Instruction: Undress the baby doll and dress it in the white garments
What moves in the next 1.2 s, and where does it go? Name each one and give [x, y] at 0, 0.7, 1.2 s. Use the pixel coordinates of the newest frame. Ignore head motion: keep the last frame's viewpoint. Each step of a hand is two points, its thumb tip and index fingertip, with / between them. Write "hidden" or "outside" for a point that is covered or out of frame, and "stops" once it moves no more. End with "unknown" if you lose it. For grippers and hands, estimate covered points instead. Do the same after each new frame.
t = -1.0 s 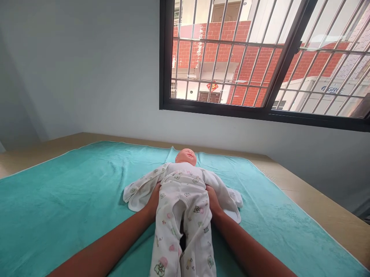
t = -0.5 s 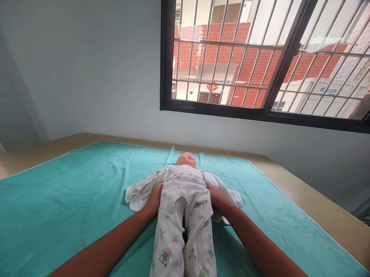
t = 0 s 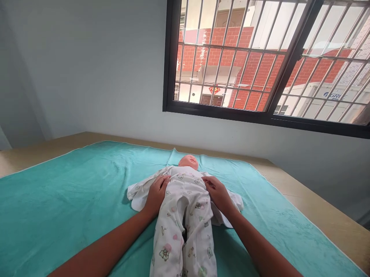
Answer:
right hand: [206, 182]/[202, 179] [194, 176]/[195, 179] [198, 170]/[198, 171]

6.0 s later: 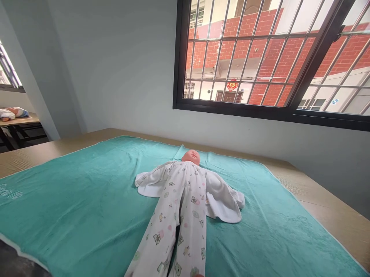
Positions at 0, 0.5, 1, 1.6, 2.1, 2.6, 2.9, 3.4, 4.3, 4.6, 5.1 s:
white long-sleeved baby shirt: [187, 168] [187, 168] [191, 169] [195, 174] [194, 179] [189, 180] [191, 181] [190, 176] [192, 182] stops

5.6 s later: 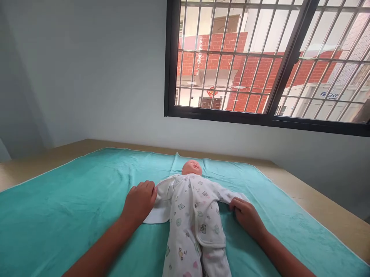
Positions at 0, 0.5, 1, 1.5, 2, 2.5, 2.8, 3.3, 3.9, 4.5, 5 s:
left hand: [156, 187]/[153, 195] [201, 183]/[199, 185] [196, 175]/[196, 179] [194, 169]/[195, 171] [174, 226]/[178, 218] [168, 236]/[173, 240] [172, 240]/[175, 244] [139, 192]/[136, 192] [126, 188]/[126, 188] [149, 201]/[153, 187] [145, 205]/[159, 194]
right hand: [237, 209]/[232, 213] [233, 210]/[229, 215] [232, 211]/[229, 214] [232, 210]/[228, 214] [232, 209]/[227, 214] [212, 229]/[200, 215] [210, 234]/[200, 223] [204, 235]/[191, 221] [208, 231]/[197, 233] [210, 242]/[194, 238] [210, 240]/[196, 234]

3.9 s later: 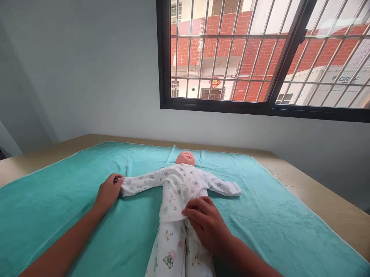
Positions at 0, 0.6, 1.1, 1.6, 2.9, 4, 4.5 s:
left hand: [122, 177]/[123, 177] [143, 189]/[147, 176] [138, 192]/[152, 182] [181, 162]/[186, 164] [183, 165]/[183, 165] [183, 162]/[182, 162] [180, 162]/[180, 161]
right hand: [192, 213]/[182, 215] [193, 222]/[178, 219] [193, 221]/[179, 215] [188, 167]/[185, 170] [185, 165]/[186, 169] [184, 160]/[185, 167] [184, 158]/[183, 166]

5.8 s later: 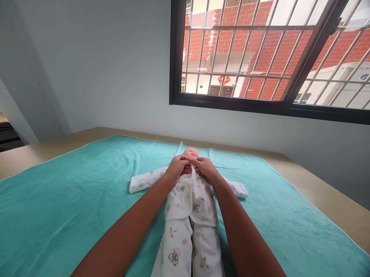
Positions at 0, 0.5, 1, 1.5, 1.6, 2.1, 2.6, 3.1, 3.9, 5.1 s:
left hand: [191, 163]/[189, 161] [191, 162]/[189, 160] [192, 162]/[189, 160] [190, 162]/[188, 160] [190, 162]/[188, 160] [192, 161]/[189, 161] [194, 160]/[189, 159] [192, 163]/[189, 159] [190, 172]/[188, 174] [190, 165]/[188, 167]
right hand: [191, 159]/[195, 167] [194, 159]/[195, 163] [195, 159]/[197, 162] [193, 160]/[194, 163] [193, 161]/[194, 163] [193, 163]/[193, 163] [191, 165]/[192, 164] [193, 160]/[195, 164] [194, 175]/[199, 175] [199, 174]/[199, 174]

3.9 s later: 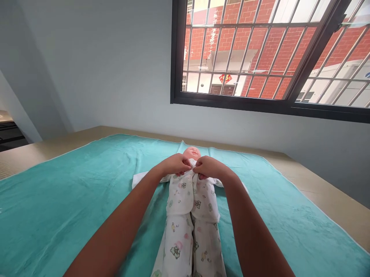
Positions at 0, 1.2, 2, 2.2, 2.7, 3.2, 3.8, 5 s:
right hand: [195, 173]/[200, 173] [200, 172]/[200, 172] [198, 165]/[198, 169] [197, 165]/[198, 169] [196, 166]/[197, 169] [196, 165]/[198, 170] [197, 167]/[198, 170] [195, 171]/[199, 171]

